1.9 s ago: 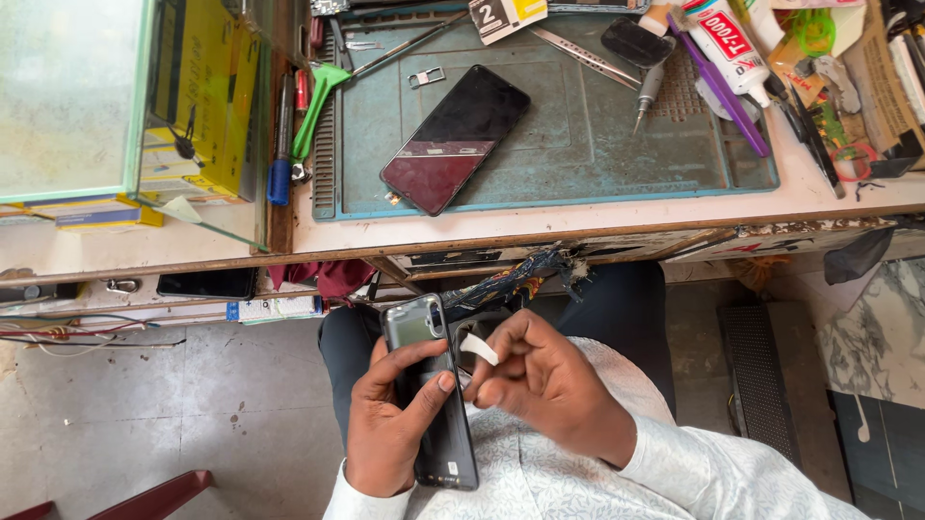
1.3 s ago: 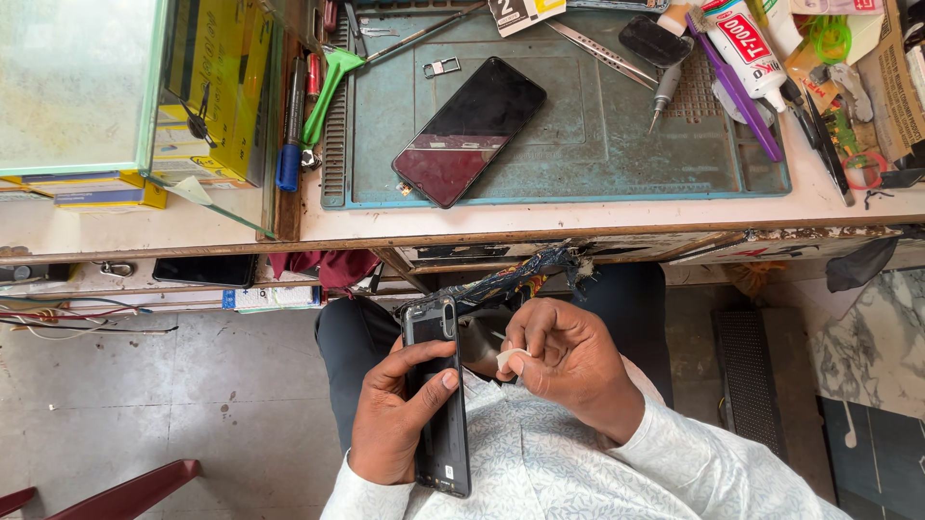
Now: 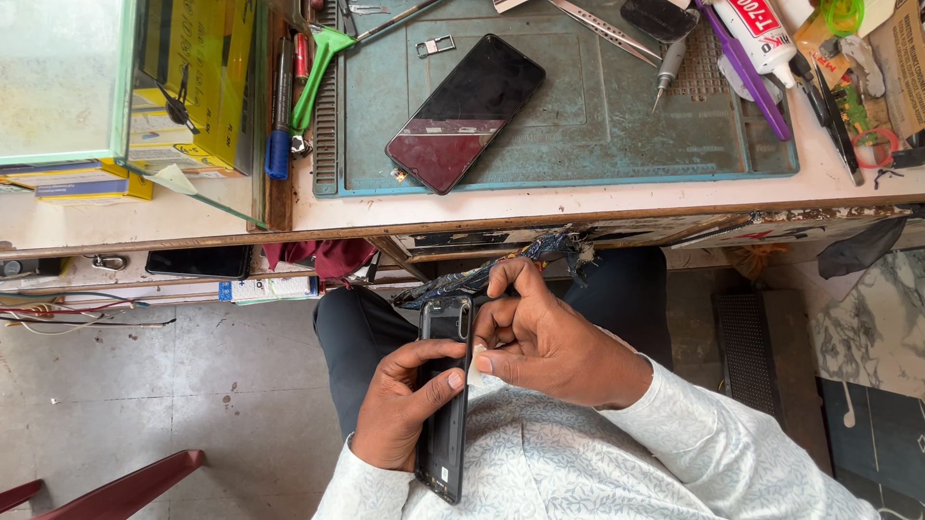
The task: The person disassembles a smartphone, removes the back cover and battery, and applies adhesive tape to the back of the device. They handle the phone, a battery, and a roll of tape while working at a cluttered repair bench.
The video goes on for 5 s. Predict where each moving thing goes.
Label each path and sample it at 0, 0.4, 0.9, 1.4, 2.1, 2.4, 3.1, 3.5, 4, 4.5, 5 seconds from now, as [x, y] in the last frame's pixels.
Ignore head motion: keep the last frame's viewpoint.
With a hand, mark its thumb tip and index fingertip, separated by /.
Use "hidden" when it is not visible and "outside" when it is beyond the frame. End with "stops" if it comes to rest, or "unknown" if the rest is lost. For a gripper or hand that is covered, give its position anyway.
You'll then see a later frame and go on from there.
small white tape strip: [477, 364] [477, 364] [481, 365] [482, 366] [483, 372] [479, 373] [460, 359] [459, 361] [465, 370] [455, 370] [447, 378]
left hand: [461, 375]/[462, 350] [464, 376]/[464, 351] [470, 380]/[470, 355] [472, 382]/[472, 357] [475, 389]/[477, 362] [473, 387]/[475, 360] [459, 378]/[453, 354] [455, 380]/[453, 358] [463, 384]/[460, 361] [449, 387]/[448, 364] [438, 387]/[446, 364]
right hand: [484, 363]/[492, 299] [484, 362]/[488, 297] [484, 363]/[486, 299] [485, 364]/[484, 301] [482, 368]/[468, 298] [476, 362]/[459, 304] [459, 365]/[439, 287] [459, 384]/[440, 288] [465, 344]/[445, 301] [462, 380]/[436, 302] [457, 363]/[438, 303]

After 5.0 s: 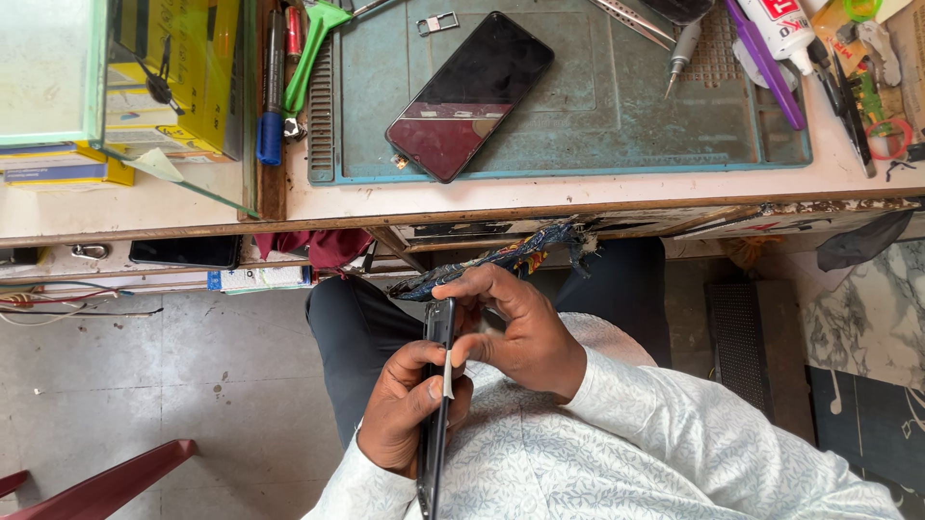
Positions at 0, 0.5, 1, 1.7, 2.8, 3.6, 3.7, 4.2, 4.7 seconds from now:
black phone back cover: [435, 407] [435, 405] [435, 402] [436, 407] [451, 404] [601, 145] [671, 83] [651, 29] [584, 59]
opened phone body with exposed battery: [470, 97] [470, 97] [470, 97] [470, 97] [470, 97] [470, 97] [470, 97] [477, 76] [372, 176]
small white tape strip: [448, 374] [451, 369] [459, 360] [462, 368] [483, 370] [645, 232] [709, 179] [697, 93] hidden
left hand: [438, 383]/[447, 359] [446, 382]/[445, 355] [460, 378]/[456, 354] [462, 384]/[461, 360] [470, 380]/[476, 357] [488, 258]/[470, 180] [500, 211]/[466, 122] [477, 131]/[432, 49] [347, 189]/[382, 142]
right hand: [459, 360]/[440, 297] [458, 397]/[435, 291] [464, 378]/[438, 287] [464, 359]/[438, 291] [483, 341]/[465, 281] [640, 206]/[660, 137] [703, 144]/[717, 76] [689, 63]/[697, 12] [600, 85]/[639, 29]

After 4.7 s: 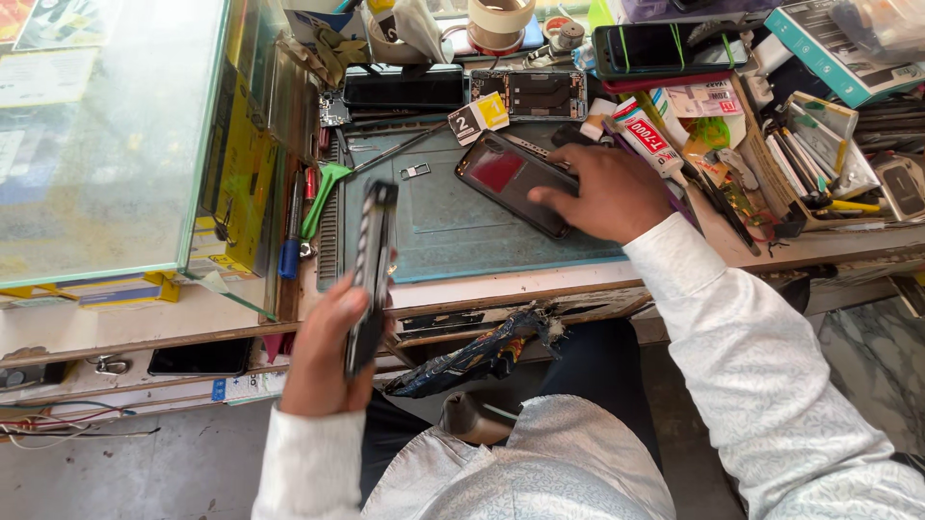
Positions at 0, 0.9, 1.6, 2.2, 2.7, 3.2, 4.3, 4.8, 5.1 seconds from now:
black phone back cover: [520, 183] [502, 201] [502, 201] [507, 204] [437, 170] [439, 160] stops
opened phone body with exposed battery: [371, 277] [354, 378] [388, 392] [403, 396] [404, 402] [410, 348] [469, 230] [472, 221] [473, 208]
silver SIM tray: [415, 170] [415, 170] [415, 170] [415, 170] [423, 163] [427, 155] stops
left hand: [354, 288]/[378, 252] [307, 395]/[360, 334] [347, 403]/[407, 359] [362, 408]/[416, 363] [368, 411]/[421, 371] [414, 383]/[423, 323] [416, 261]/[391, 225] [420, 250]/[399, 206] [421, 218]/[410, 173]
right hand: [535, 199]/[558, 160] [495, 200]/[488, 149] [429, 170]/[430, 163] [528, 234]/[517, 172] [451, 193]/[453, 142] [472, 297]/[467, 236] [501, 266]/[495, 174] [501, 266]/[502, 166] [490, 206]/[483, 188]

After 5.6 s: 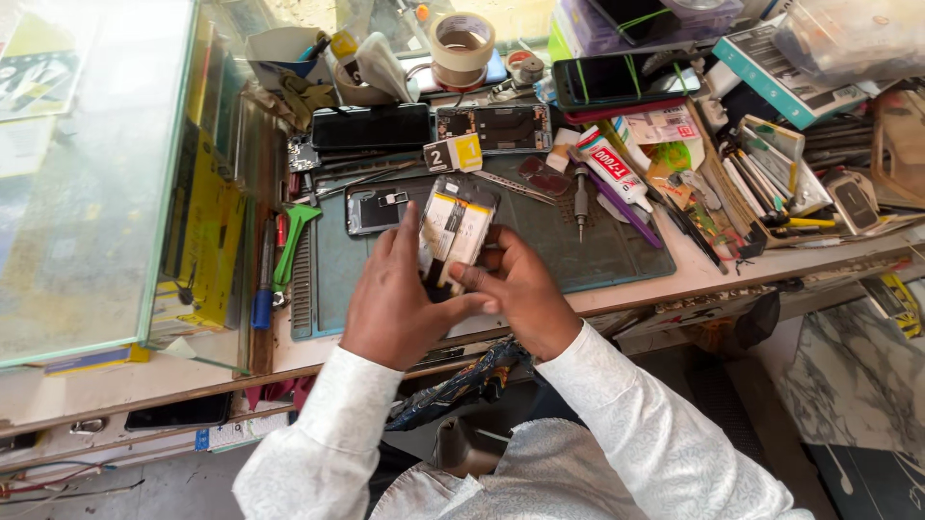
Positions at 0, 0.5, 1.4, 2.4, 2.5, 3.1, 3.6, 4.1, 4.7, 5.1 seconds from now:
opened phone body with exposed battery: [454, 237] [432, 261] [437, 270] [431, 276] stops
gray precision screwdriver: [581, 202] [578, 185] [525, 225] [530, 230] [532, 238] hidden hidden outside [557, 252] [452, 176]
left hand: [486, 307]/[405, 206] [431, 305]/[441, 216] [431, 305]/[441, 233] [354, 293]/[356, 232] [347, 294]/[355, 232] [323, 302]/[347, 235] [329, 290]/[355, 236] [325, 292]/[349, 246] [326, 295]/[337, 224] [333, 299]/[331, 231]
right hand: [459, 268]/[459, 235] [567, 206]/[577, 197] [520, 245]/[540, 176] [525, 251]/[551, 191] [523, 257]/[547, 196] outside outside outside [550, 284]/[540, 252] [473, 213]/[459, 154]

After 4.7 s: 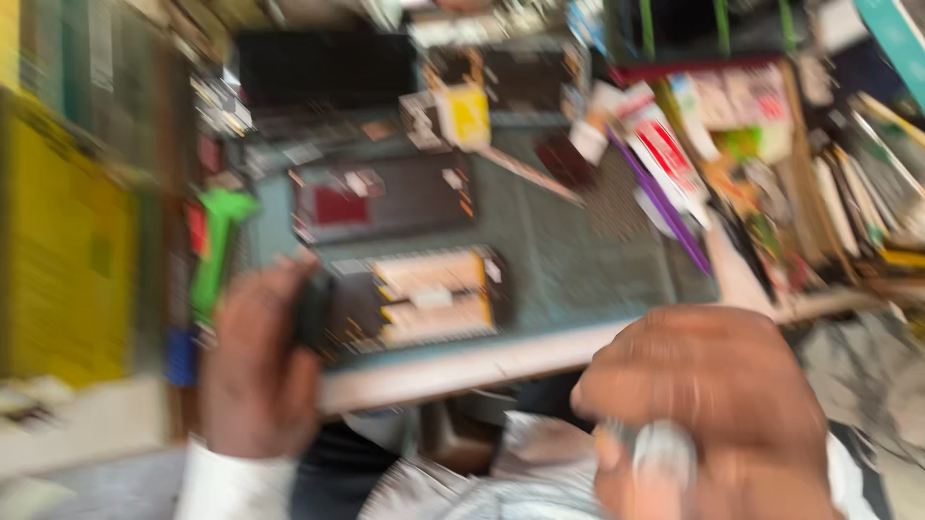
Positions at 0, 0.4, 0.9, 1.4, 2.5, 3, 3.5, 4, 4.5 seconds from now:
gray precision screwdriver: [653, 451] [480, 227] [488, 243] [497, 245] [508, 212] [523, 243] [517, 217] [453, 223] [464, 192]
smartphone in black case: [98, 458] [98, 458] [98, 458] [98, 458] [45, 473] outside outside [288, 163] [218, 220]
left hand: [285, 351]/[296, 262] [295, 346]/[288, 259] [308, 340]/[302, 296] [128, 493]/[156, 473] [78, 446]/[35, 507] outside outside [362, 215]/[219, 132] [311, 221]/[176, 176]
right hand: [611, 433]/[610, 407] [484, 244]/[476, 181] [482, 260]/[479, 210] [486, 256]/[485, 207] [494, 232]/[498, 173] [514, 261]/[509, 212] [508, 243]/[504, 179] [446, 258]/[430, 161] [453, 216]/[439, 142]

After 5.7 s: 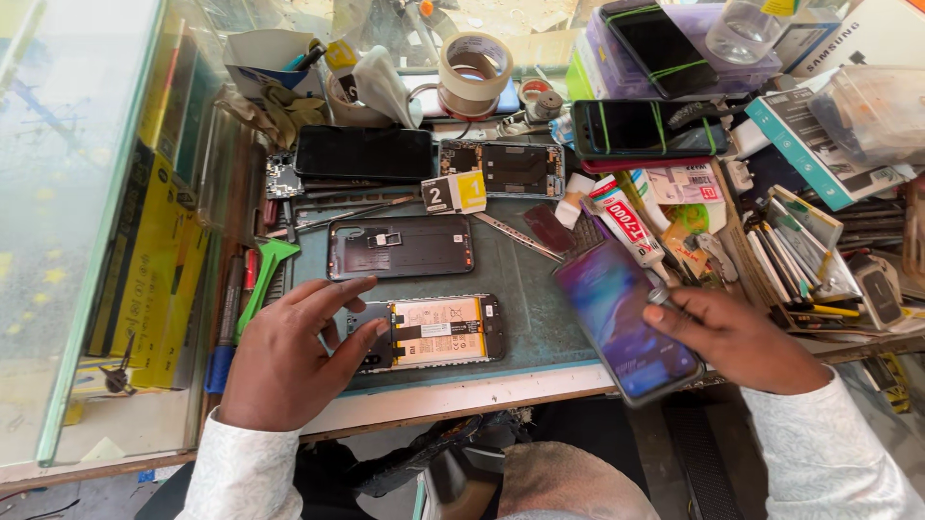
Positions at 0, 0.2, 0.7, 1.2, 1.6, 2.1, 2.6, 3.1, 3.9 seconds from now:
gray precision screwdriver: [658, 295] [632, 303] [621, 271] [610, 275] [584, 296] [577, 254] [601, 301] [619, 255] [518, 292]
smartphone in black case: [627, 321] [608, 342] [584, 298] [566, 298] [566, 298] [566, 298] [566, 298] [566, 298] hidden
left hand: [380, 328]/[370, 281] [382, 329]/[373, 283] [378, 334]/[376, 287] [370, 336]/[365, 293] [365, 338]/[360, 295] [382, 338]/[366, 288] [388, 341]/[368, 287] [381, 345]/[365, 293] [389, 380]/[361, 301]
right hand: [652, 314]/[647, 330] [632, 319]/[622, 332] [601, 282]/[608, 301] [603, 288]/[625, 291] [587, 305]/[593, 305] [576, 273]/[589, 258] [602, 318]/[600, 315] [618, 266]/[623, 272] [517, 305]/[514, 250]

